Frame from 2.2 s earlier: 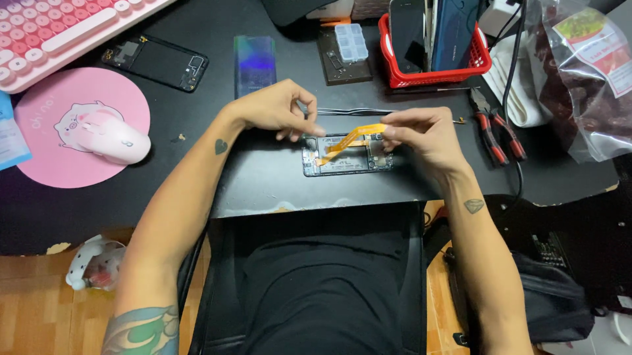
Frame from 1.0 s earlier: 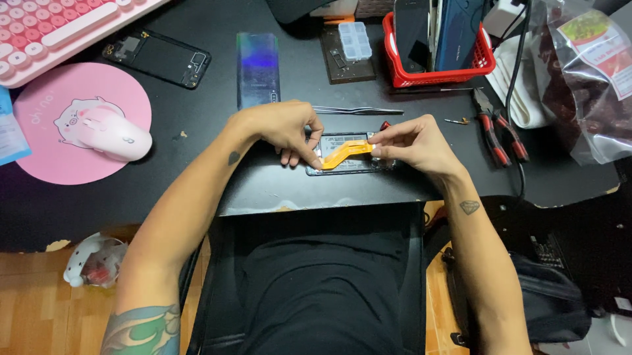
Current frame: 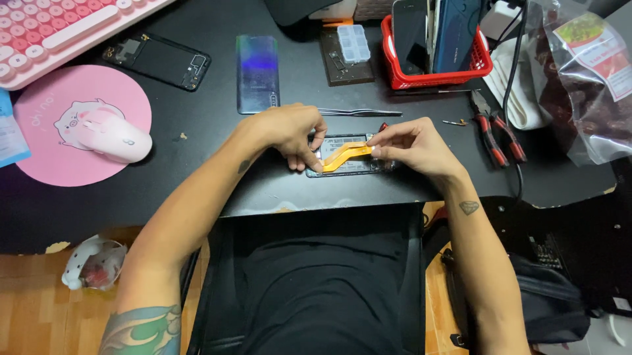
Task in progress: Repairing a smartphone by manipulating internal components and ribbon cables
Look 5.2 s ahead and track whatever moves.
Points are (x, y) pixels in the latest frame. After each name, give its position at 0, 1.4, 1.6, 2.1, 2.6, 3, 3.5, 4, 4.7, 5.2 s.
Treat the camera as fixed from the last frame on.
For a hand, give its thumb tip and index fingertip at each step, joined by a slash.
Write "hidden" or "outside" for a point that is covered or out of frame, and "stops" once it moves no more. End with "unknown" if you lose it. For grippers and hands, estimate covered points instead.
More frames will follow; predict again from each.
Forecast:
left hand: (319, 173)/(314, 157) (320, 175)/(312, 155) (319, 175)/(311, 156) (319, 174)/(311, 155) (320, 174)/(310, 155) (320, 175)/(310, 155) (320, 174)/(310, 155) (320, 174)/(310, 155) (323, 171)/(314, 156) (368, 147)/(362, 119)
right hand: (372, 157)/(368, 145) (386, 171)/(379, 168) (387, 173)/(379, 169) (390, 173)/(382, 167) (389, 180)/(379, 168) (389, 180)/(378, 166) (388, 184)/(378, 166) (387, 177)/(376, 164) (389, 172)/(382, 167) (389, 175)/(381, 167)

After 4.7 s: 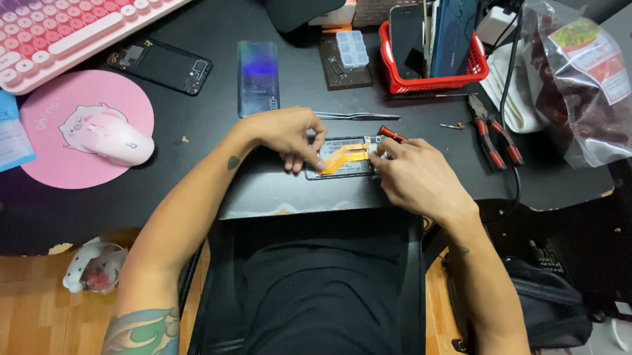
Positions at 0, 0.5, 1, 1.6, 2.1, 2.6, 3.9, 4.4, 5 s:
left hand: (322, 174)/(313, 160) (366, 150)/(360, 123) (364, 153)/(360, 131) (364, 151)/(360, 132) (366, 147)/(359, 129) (364, 149)/(361, 130) (364, 148)/(362, 132) (365, 150)/(363, 131) (359, 127)/(361, 124)
right hand: (387, 175)/(380, 170) (387, 178)/(380, 170) (388, 186)/(378, 168) (391, 187)/(372, 168) (390, 191)/(371, 170) (390, 184)/(372, 166) (383, 174)/(381, 172) (382, 175)/(379, 169) (383, 168)/(371, 161)

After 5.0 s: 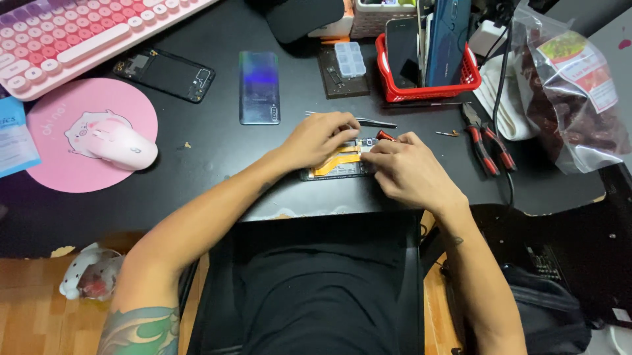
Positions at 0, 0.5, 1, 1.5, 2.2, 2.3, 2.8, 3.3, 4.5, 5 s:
left hand: (357, 134)/(359, 131) (348, 141)/(354, 137) (361, 155)/(357, 136) (362, 152)/(358, 134) (360, 153)/(361, 134) (359, 153)/(364, 130) (360, 156)/(363, 130) (358, 152)/(362, 129) (358, 151)/(361, 130) (359, 156)/(364, 128)
right hand: (380, 173)/(368, 166) (368, 171)/(369, 173) (381, 173)/(373, 169) (375, 174)/(372, 171) (364, 170)/(369, 173) (363, 170)/(368, 172) (374, 171)/(366, 168) (372, 167)/(369, 170) (368, 174)/(364, 156) (367, 175)/(365, 162)

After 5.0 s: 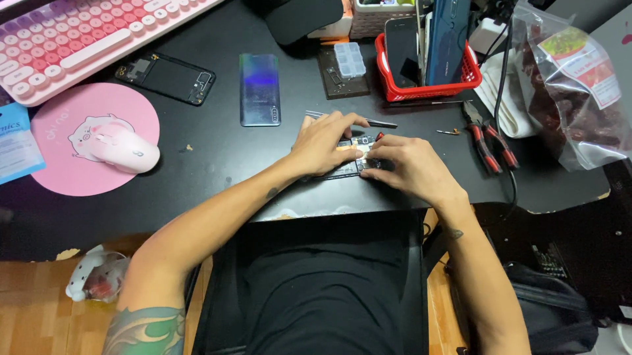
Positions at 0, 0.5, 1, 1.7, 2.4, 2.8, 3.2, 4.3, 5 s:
opened smartphone chassis: (346, 163) (342, 163) (342, 162) (342, 164) (366, 139) (367, 146) (363, 131) (369, 137) (368, 138)
orange ribbon cable: (346, 161) (342, 161) (333, 163) (333, 164) (368, 150) (372, 155) (374, 137) (373, 148) (373, 154)
left hand: (361, 156)/(365, 127) (360, 156)/(364, 131) (362, 156)/(366, 129) (359, 144)/(357, 132) (379, 138)/(369, 114) (377, 143)/(374, 113) (353, 101)/(357, 102) (357, 117)/(371, 99) (370, 132)/(371, 99)
right hand: (368, 175)/(366, 162) (364, 174)/(364, 163) (366, 173)/(364, 164) (358, 182)/(359, 135) (388, 132)/(400, 99) (381, 129)/(396, 91) (361, 134)/(371, 119) (375, 132)/(380, 130) (375, 134)/(381, 133)

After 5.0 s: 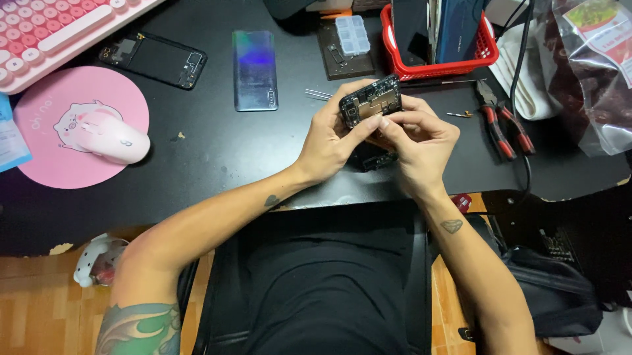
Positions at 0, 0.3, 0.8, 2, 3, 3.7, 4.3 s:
opened smartphone chassis: (371, 123) (369, 126) (373, 127) (375, 129) (378, 134) stops
left hand: (373, 117)/(375, 80) (375, 117)/(372, 80) (376, 118)/(372, 68) (374, 126)/(382, 82) (373, 120)/(387, 76) stops
right hand: (379, 119)/(385, 118) (375, 121)/(383, 120) (379, 120)/(382, 119) (382, 118)/(384, 120) (383, 120)/(390, 122) (378, 121)/(401, 89) (379, 119)/(392, 95)

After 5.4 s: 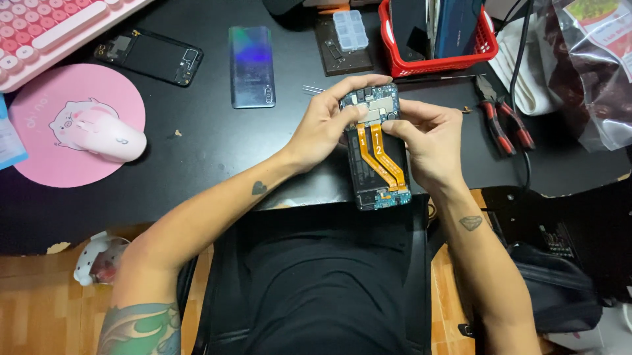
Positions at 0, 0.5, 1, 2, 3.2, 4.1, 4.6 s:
opened smartphone chassis: (376, 148) (372, 146) (361, 156) (355, 162) (311, 147) (359, 130) (360, 137)
orange ribbon cable: (380, 155) (376, 153) (362, 169) (359, 173) (305, 149) (362, 137) (365, 149)
small metal pry blade: (466, 110) (466, 110) (466, 110) (466, 110) (459, 110) (377, 130) (375, 121)
left hand: (365, 106)/(382, 75) (378, 114)/(380, 79) (379, 136)/(382, 78) (376, 135)/(382, 69) (345, 151)/(341, 138) (362, 103)/(357, 93) (370, 133)/(362, 94)
right hand: (378, 121)/(384, 99) (383, 118)/(388, 77) (392, 108)/(390, 99) (392, 116)/(379, 110) (472, 116)/(473, 103) (391, 133)/(389, 131) (382, 124)/(382, 119)

